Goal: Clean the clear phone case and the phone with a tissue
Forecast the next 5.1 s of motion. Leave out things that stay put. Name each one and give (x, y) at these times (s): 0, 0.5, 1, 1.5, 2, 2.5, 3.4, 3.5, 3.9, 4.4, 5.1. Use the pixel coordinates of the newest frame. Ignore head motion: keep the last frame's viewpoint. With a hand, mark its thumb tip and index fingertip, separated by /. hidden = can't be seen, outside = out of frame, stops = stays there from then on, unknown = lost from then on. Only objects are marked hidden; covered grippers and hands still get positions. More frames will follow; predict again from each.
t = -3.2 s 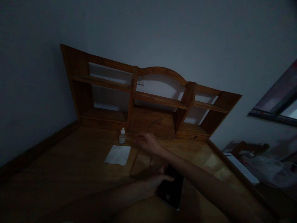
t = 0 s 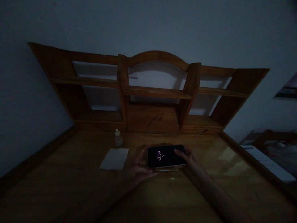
black smartphone: (167, 157) (165, 159) (168, 160) (168, 157) (164, 161) (162, 162) (160, 162) (162, 168) (167, 179) (166, 172) (165, 164)
clear phone case: (162, 163) (163, 162) (163, 160) (164, 159) (162, 162) (161, 163) (160, 163) (162, 168) (167, 180) (166, 173) (165, 165)
right hand: (176, 150)/(176, 148) (175, 151)/(176, 149) (176, 152)/(177, 150) (177, 150)/(178, 148) (173, 153)/(174, 150) (170, 156)/(171, 156) (184, 144)/(187, 154) (180, 147)/(180, 152) (168, 168)/(164, 168) (166, 163)/(162, 162) (167, 158)/(167, 157)

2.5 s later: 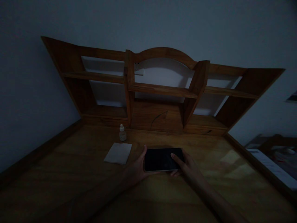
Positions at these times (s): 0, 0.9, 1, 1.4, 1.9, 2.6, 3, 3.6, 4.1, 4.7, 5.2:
black smartphone: (164, 159) (162, 159) (164, 164) (169, 175) (168, 169) (167, 161) stops
clear phone case: (163, 160) (162, 160) (164, 165) (168, 176) (168, 170) (167, 162) stops
left hand: (149, 146)/(159, 153) (155, 160)/(155, 149) (156, 163)/(157, 154) (157, 157)/(157, 153) (154, 151)/(154, 145) (166, 187)/(158, 151) (166, 188)/(157, 152) (162, 186)/(158, 153) (164, 187)/(164, 168) (162, 187)/(163, 166) (163, 184)/(163, 165)
right hand: (172, 154)/(173, 154) (187, 143)/(190, 153) (183, 145)/(183, 151) (170, 165)/(166, 165) (169, 161)/(164, 159) (169, 155)/(169, 155) (170, 154)/(170, 154) (172, 153)/(174, 157) (172, 154)/(172, 156) (173, 154)/(175, 159) (173, 154)/(174, 158)

